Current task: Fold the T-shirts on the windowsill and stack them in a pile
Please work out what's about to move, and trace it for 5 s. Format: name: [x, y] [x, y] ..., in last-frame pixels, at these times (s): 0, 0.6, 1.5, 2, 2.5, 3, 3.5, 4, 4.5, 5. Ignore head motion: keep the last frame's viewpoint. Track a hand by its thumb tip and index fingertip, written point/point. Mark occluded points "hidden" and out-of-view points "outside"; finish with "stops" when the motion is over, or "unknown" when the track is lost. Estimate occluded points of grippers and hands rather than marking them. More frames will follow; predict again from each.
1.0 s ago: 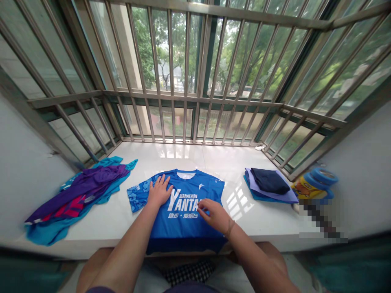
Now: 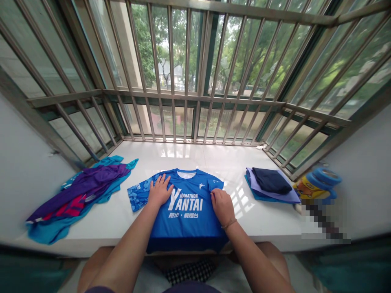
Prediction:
left hand: [172, 184]/[170, 176] [172, 181]/[171, 176] [210, 180]/[207, 176] [208, 183]/[210, 177] [209, 182]/[210, 176] [208, 187]/[210, 174] [209, 181]/[213, 177] [212, 184]/[214, 178] [184, 206]/[185, 197] [143, 195]/[142, 198]
right hand: [211, 194]/[209, 194] [216, 211]/[216, 206] [229, 205]/[226, 207] [227, 213]/[219, 207] [224, 213]/[220, 204] [226, 210]/[221, 206] [226, 212]/[220, 208] [223, 208]/[222, 209] stops

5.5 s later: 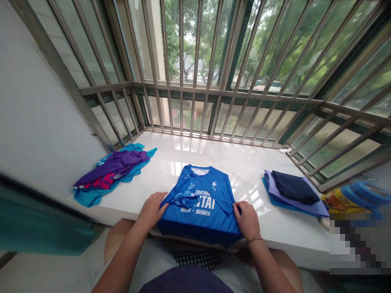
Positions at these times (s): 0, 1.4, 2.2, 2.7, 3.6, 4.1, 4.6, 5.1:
blue Yantai marathon T-shirt: [198, 206] [197, 206] [196, 206] [197, 205] [197, 202] [200, 192] [200, 202] [199, 204]
left hand: [167, 203]/[169, 194] [158, 200]/[165, 198] [163, 199]/[166, 198] [178, 184]/[181, 178] [175, 168]/[171, 168] [177, 151]/[173, 153] [167, 181]/[167, 181] [171, 177]/[172, 173]
right hand: [234, 205]/[234, 207] [182, 171]/[183, 171] [175, 180]/[178, 170] [191, 178]/[190, 175] [226, 175]/[228, 177] [234, 161]/[235, 161] [239, 194]/[237, 193] [234, 189]/[234, 187]

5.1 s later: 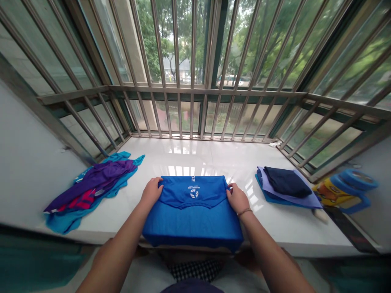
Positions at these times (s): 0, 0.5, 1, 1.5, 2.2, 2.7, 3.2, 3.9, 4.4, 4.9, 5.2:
blue Yantai marathon T-shirt: [194, 210] [193, 211] [193, 210] [194, 201] [195, 213] [195, 213] [195, 213] [194, 213] [192, 213] stops
left hand: [161, 185]/[163, 180] [159, 183]/[162, 179] [166, 179]/[168, 175] [166, 159]/[166, 159] [161, 198]/[162, 198] [159, 211]/[163, 211] [145, 203]/[144, 204] [159, 204]/[155, 202] [156, 204]/[152, 199] [154, 206]/[151, 202] [152, 206]/[149, 202]
right hand: [229, 190]/[228, 188] [232, 190]/[232, 189] [222, 180]/[220, 176] [226, 163]/[225, 162] [237, 199]/[233, 197] [237, 211]/[232, 208] [246, 213]/[242, 209] [232, 209]/[234, 215] [231, 210]/[234, 216] [228, 217]/[232, 218] [230, 222]/[232, 213]

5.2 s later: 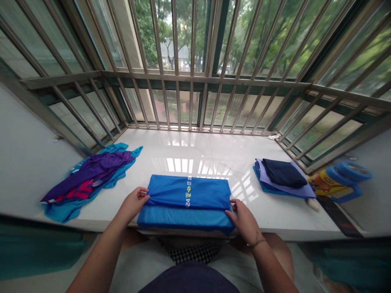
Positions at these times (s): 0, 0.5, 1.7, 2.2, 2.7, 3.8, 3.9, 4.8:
blue Yantai marathon T-shirt: [188, 203] [186, 204] [193, 194] [193, 193] [194, 196] [193, 202] [193, 202] [197, 205]
left hand: [151, 196]/[148, 192] [150, 195]/[146, 193] [167, 172]/[167, 166] [168, 172]/[165, 167] [159, 178]/[159, 178] [167, 194]/[173, 189] [176, 193]/[180, 185] [165, 194]/[165, 183]
right hand: [227, 210]/[229, 203] [229, 208]/[229, 200] [220, 173]/[220, 168] [219, 171]/[220, 169] [233, 183]/[229, 181] [219, 210]/[217, 203] [210, 202]/[209, 190] [238, 202]/[239, 206]

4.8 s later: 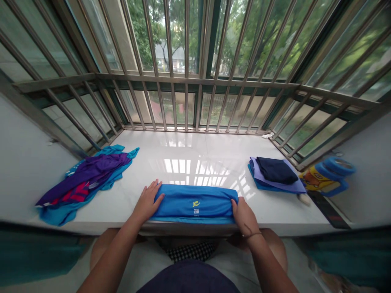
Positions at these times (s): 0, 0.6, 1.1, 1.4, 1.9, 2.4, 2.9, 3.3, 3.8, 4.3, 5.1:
blue Yantai marathon T-shirt: [194, 203] [201, 201] [202, 202] [201, 202] [201, 202] [211, 195] [302, 145] [282, 172] stops
purple T-shirt with pink sleeve: [86, 177] [86, 177] [86, 177] [86, 177] [86, 177] [86, 177] [86, 177] [86, 177] [86, 177] [93, 172] [176, 217]
left hand: [163, 194]/[163, 183] [162, 194]/[163, 189] [168, 201]/[171, 200] [175, 210]/[183, 205] [169, 202]/[175, 201] [169, 201]/[173, 201] [170, 203]/[174, 203] [170, 203]/[174, 204] [134, 186]/[136, 182] [89, 176]/[89, 180] [131, 202]/[132, 208]
right hand: [234, 199]/[235, 203] [210, 190]/[205, 186] [188, 207]/[184, 205] [183, 208]/[179, 206] [181, 221]/[175, 212] [219, 183]/[218, 185] [302, 140]/[305, 139] [251, 182]/[250, 176] [231, 200]/[232, 192] [231, 199]/[232, 192] [223, 209]/[215, 201]

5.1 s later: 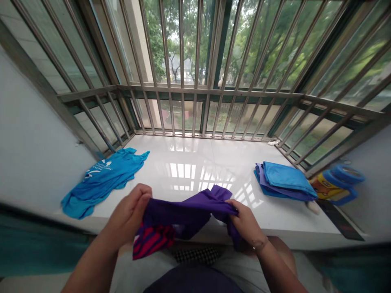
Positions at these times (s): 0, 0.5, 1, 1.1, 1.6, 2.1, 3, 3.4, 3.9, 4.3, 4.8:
purple T-shirt with pink sleeve: [186, 215] [195, 197] [189, 204] [181, 205] [194, 211] [197, 211] [190, 213] [192, 217] [196, 200] [201, 186] [200, 187]
left hand: [150, 196]/[149, 203] [132, 190]/[138, 180] [114, 173]/[115, 176] [123, 146]/[123, 147] [218, 185]/[219, 175] [179, 199]/[178, 188] [163, 194]/[160, 196] [159, 209]/[158, 205] [140, 178]/[136, 179] [163, 138]/[161, 133] [183, 198]/[182, 186]
right hand: [230, 211]/[222, 204] [258, 178]/[254, 174] [262, 189]/[258, 195] [246, 204]/[245, 212] [212, 245]/[209, 245] [233, 205]/[233, 197] [234, 210]/[234, 213] [238, 213]/[237, 215] [251, 174]/[251, 168] [224, 128]/[226, 128] [223, 202]/[223, 194]

